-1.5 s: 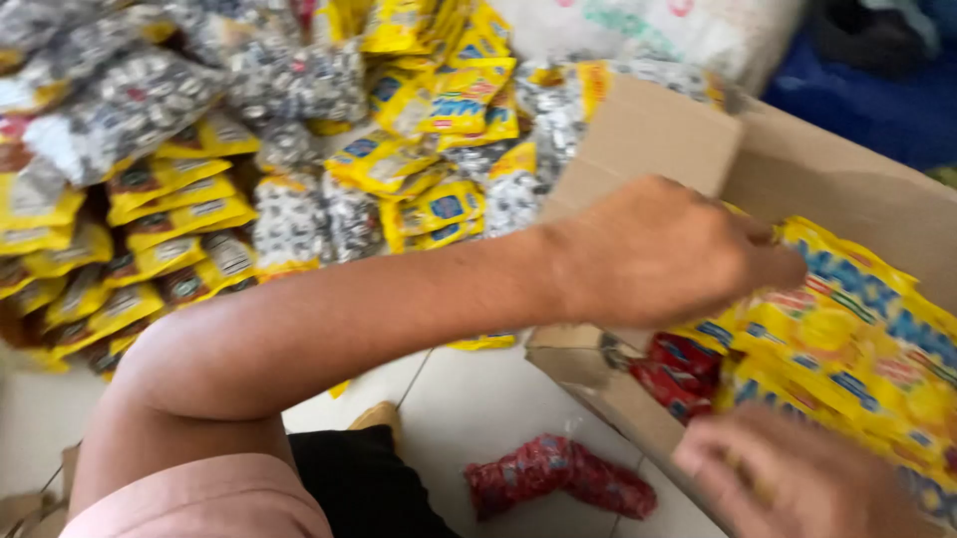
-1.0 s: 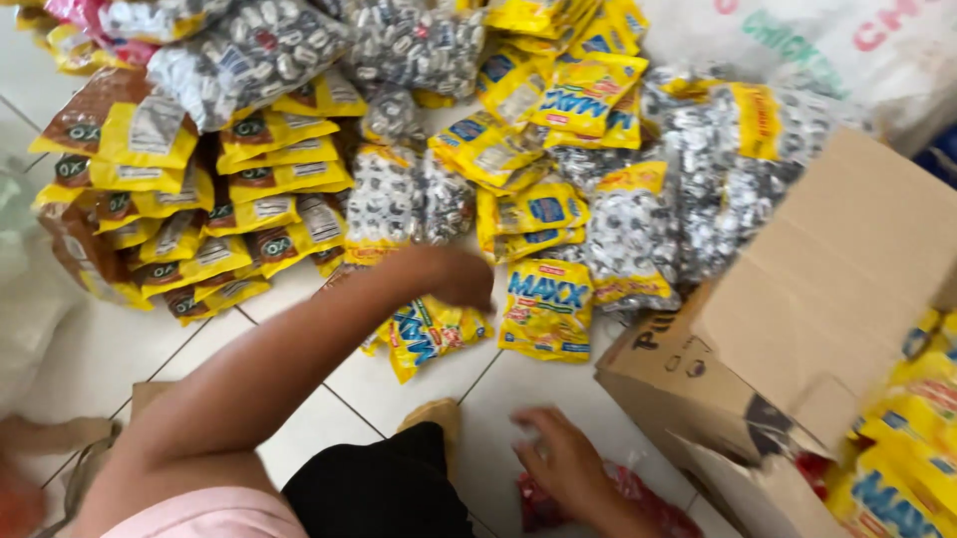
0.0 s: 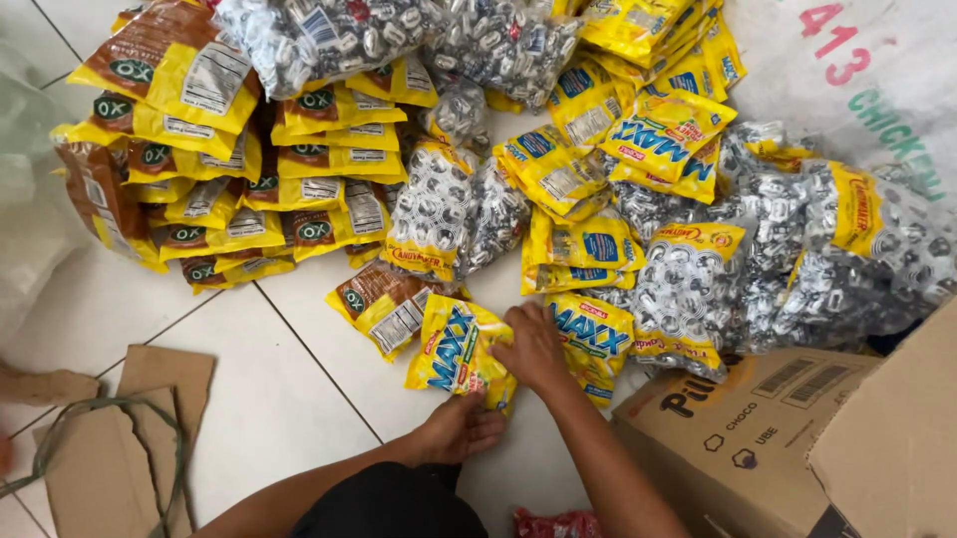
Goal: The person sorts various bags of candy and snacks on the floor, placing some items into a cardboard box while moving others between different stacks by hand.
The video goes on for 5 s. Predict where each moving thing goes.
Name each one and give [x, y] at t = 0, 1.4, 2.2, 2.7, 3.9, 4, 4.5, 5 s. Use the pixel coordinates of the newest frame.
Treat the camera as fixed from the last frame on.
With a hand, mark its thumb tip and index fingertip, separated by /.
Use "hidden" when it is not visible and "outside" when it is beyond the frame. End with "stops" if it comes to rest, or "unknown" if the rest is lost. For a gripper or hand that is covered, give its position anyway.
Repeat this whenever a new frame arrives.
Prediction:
yellow Maxx honey lemon candy bag: [464, 351] outside outside outside outside outside outside outside
left hand: [478, 392]/[494, 404] outside outside outside outside outside outside outside
right hand: [493, 348]/[507, 323] outside outside outside outside outside outside outside

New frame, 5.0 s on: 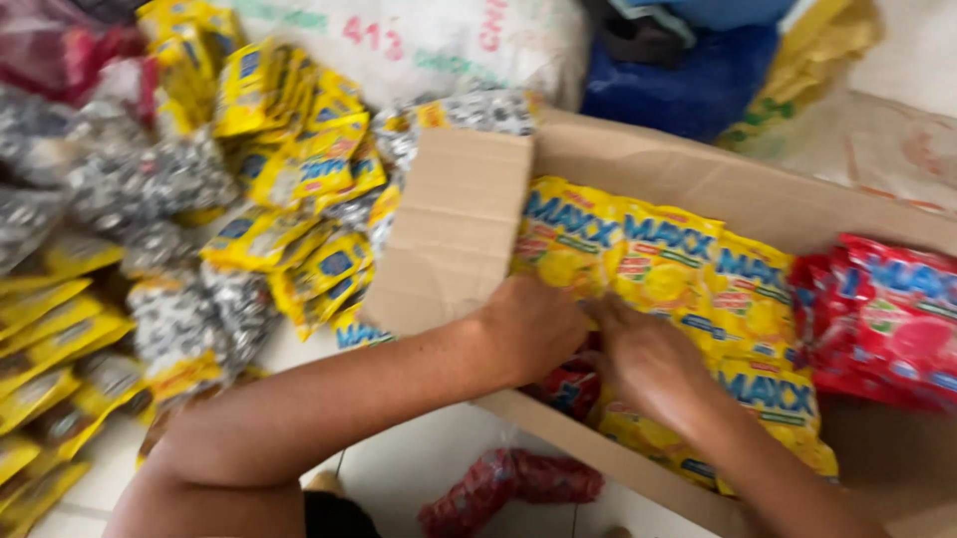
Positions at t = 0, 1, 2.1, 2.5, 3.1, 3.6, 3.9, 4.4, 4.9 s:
yellow Maxx honey lemon candy bag: [359, 329] [359, 329] [360, 361] [338, 352] [307, 341] [220, 288] [342, 184] [644, 217] [578, 311]
left hand: [552, 343]/[543, 341] [379, 290]/[396, 277] [351, 376]/[338, 367] [334, 364]/[341, 349] [302, 371]/[311, 354] [178, 335]/[215, 289] [231, 242]/[251, 157] [539, 227]/[547, 189] [522, 297]/[533, 275]
right hand: [591, 355]/[589, 300] [361, 442]/[362, 434] [389, 360]/[395, 354] [383, 357]/[380, 346] [348, 362]/[354, 326] [302, 394]/[302, 349] [417, 352]/[450, 267] [679, 274]/[677, 243] [608, 342]/[604, 342]

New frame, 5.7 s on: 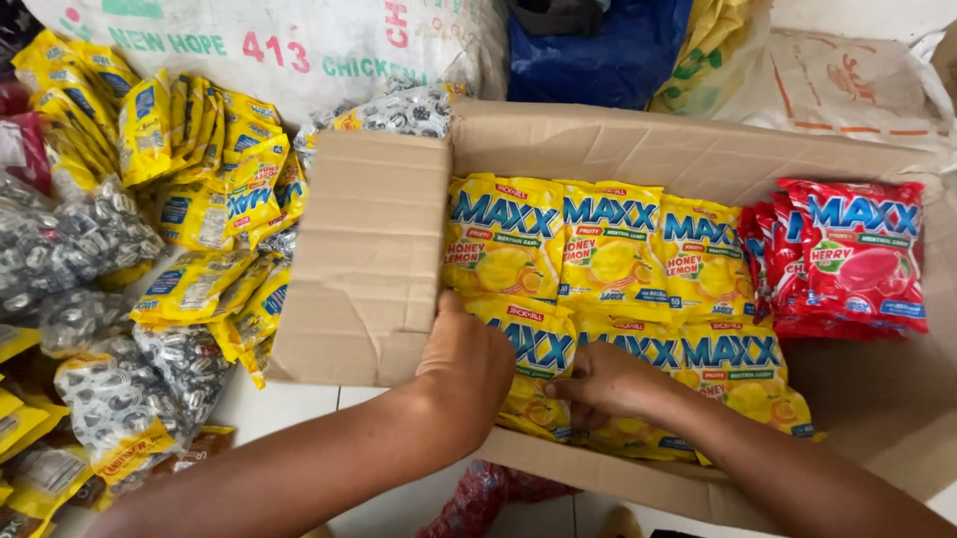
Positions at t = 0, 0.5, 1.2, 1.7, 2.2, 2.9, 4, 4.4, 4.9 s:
yellow Maxx honey lemon candy bag: [526, 363] [534, 363] [530, 380] [541, 385] [482, 395] [443, 389] hidden hidden hidden
yellow Maxx honey lemon candy bag: [262, 306] [262, 306] [262, 306] [262, 306] [262, 306] [262, 306] [262, 306] [250, 296] [228, 299]
bunch of yellow Maxx candy bags: [191, 287] [191, 287] [191, 287] [191, 287] [191, 287] [191, 287] [191, 287] [191, 287] [149, 285]
left hand: [471, 394]/[476, 362] [482, 364]/[484, 334] [470, 399]/[472, 388] [478, 401]/[495, 354] [451, 343]/[458, 326] [272, 239]/[285, 213] [256, 334]/[272, 356] [259, 329]/[277, 351] [199, 305]/[204, 282]
right hand: [548, 387]/[562, 400] [547, 397]/[550, 302] [569, 435]/[556, 333] [540, 426]/[547, 331] [523, 403]/[491, 369] [438, 389]/[448, 377] [281, 360]/[256, 315] [265, 338]/[207, 299] [256, 328]/[200, 297]

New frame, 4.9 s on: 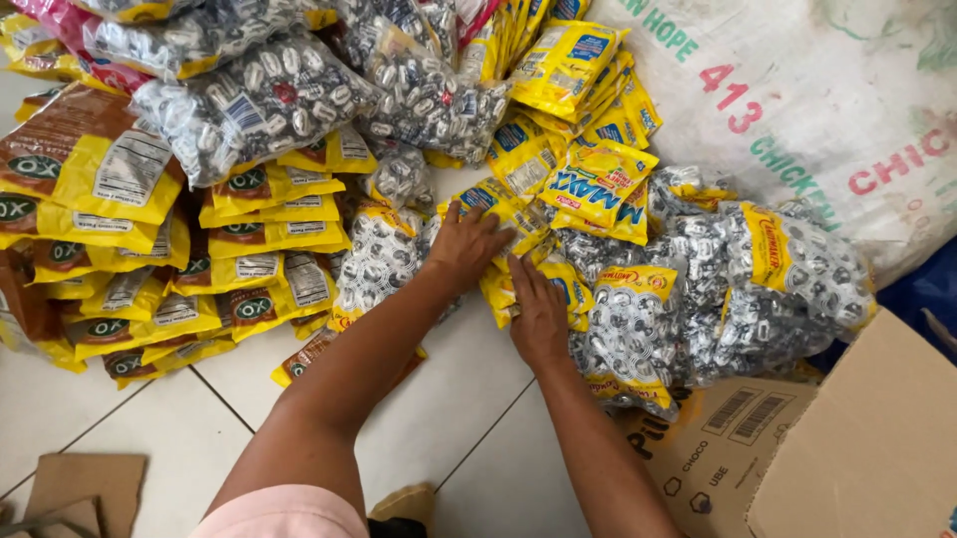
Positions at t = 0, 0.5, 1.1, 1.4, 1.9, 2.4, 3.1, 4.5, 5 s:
yellow Maxx honey lemon candy bag: [546, 287] [523, 354] [517, 393] [541, 411] [519, 379] [522, 390] [552, 364] [711, 481] outside
yellow Maxx honey lemon candy bag: hidden hidden hidden [481, 419] [501, 419] [516, 423] stops
bunch of yellow Maxx candy bags: [493, 217] [509, 294] [454, 364] [458, 365] [464, 346] stops
left hand: [492, 249]/[509, 232] [531, 288]/[532, 278] [500, 318]/[497, 309] [494, 313]/[495, 302] [513, 291]/[514, 285] [533, 358]/[553, 325] [534, 353]/[539, 342] [600, 456]/[670, 403] outside
right hand: [521, 311]/[514, 256] [540, 345]/[560, 313] [549, 374]/[543, 363] [575, 385]/[563, 367] [548, 380]/[550, 373] [544, 409]/[552, 400] [591, 392]/[626, 375] outside outside

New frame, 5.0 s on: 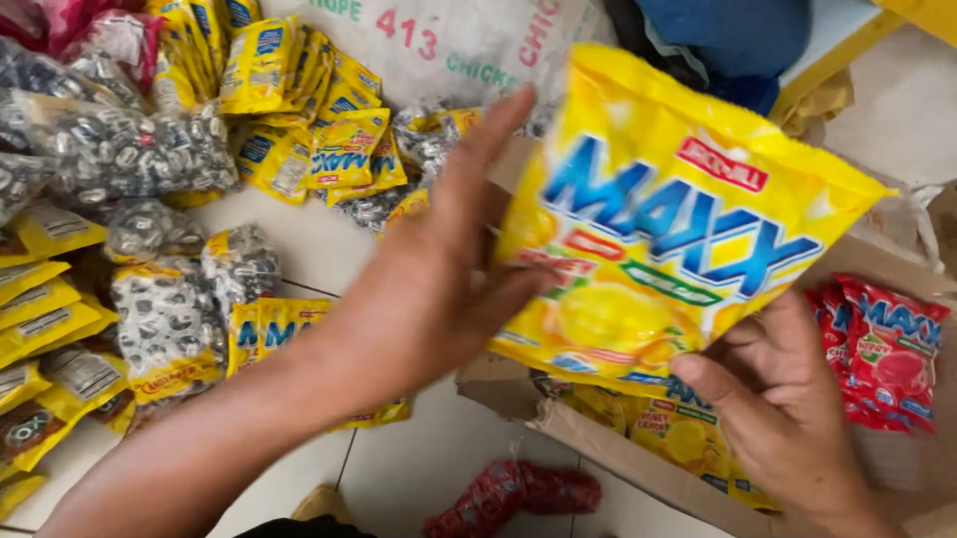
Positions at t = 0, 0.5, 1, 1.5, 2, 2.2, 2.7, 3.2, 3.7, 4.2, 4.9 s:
yellow Maxx honey lemon candy bag: [665, 232] [641, 335] [606, 366] [607, 378] [604, 394] [598, 399] [595, 404] [589, 391] [608, 349] [584, 369] [584, 369]
left hand: [548, 282]/[519, 114] [593, 354]/[607, 336] [581, 380]/[573, 364] [569, 392]/[598, 347] [570, 374]/[575, 337] [564, 394]/[558, 381] [566, 405]/[563, 377] [549, 400]/[559, 373] [568, 395]/[576, 352] [536, 278]/[571, 252] [391, 328]/[404, 324]
right hand: [684, 362]/[719, 265] [668, 398]/[677, 335] [634, 421]/[628, 367] [634, 432]/[636, 400] [635, 435]/[641, 325] [638, 449]/[626, 347] [637, 464]/[613, 351] [607, 445]/[608, 332] [628, 428]/[596, 389] [523, 507]/[519, 473] [326, 477]/[324, 467]

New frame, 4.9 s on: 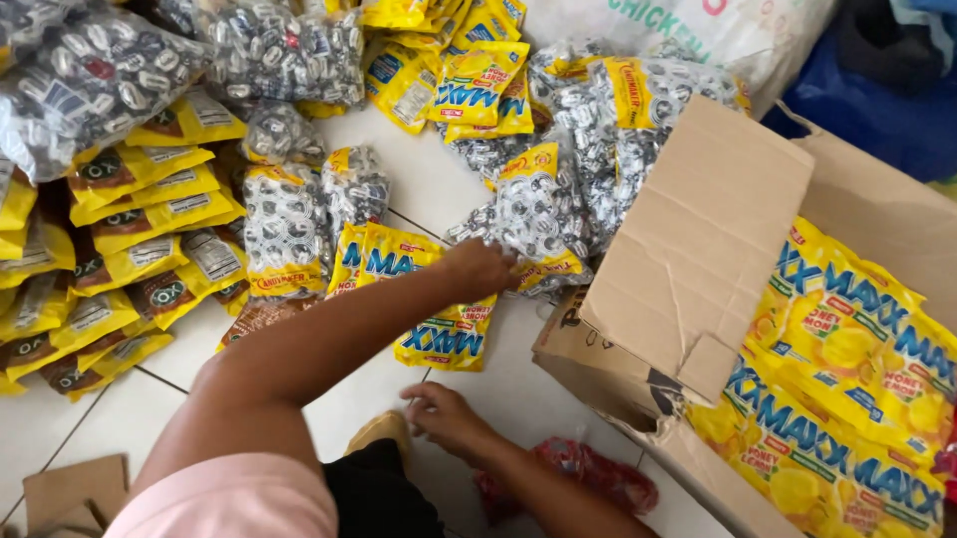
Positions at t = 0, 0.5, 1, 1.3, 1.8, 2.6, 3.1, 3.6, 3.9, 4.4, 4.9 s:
yellow Maxx honey lemon candy bag: [446, 333] [446, 333] [473, 335] [464, 323] [444, 320] [419, 281] [449, 254] outside outside [865, 466] [865, 479]
left hand: [496, 285]/[509, 284] [477, 295]/[483, 294] [485, 289]/[477, 289] [461, 299]/[459, 291] [400, 325]/[394, 305] [377, 297]/[399, 272] [291, 323]/[346, 240] [845, 478]/[898, 380] outside [853, 530]/[825, 464] [852, 513]/[869, 522]
right hand: [408, 415]/[405, 401] [381, 410]/[375, 393] [392, 401]/[381, 387] [423, 374]/[415, 367] [448, 354]/[447, 336] [440, 353]/[458, 307] [538, 475]/[566, 395] outside outside [872, 537]/[854, 479] outside/[879, 526]

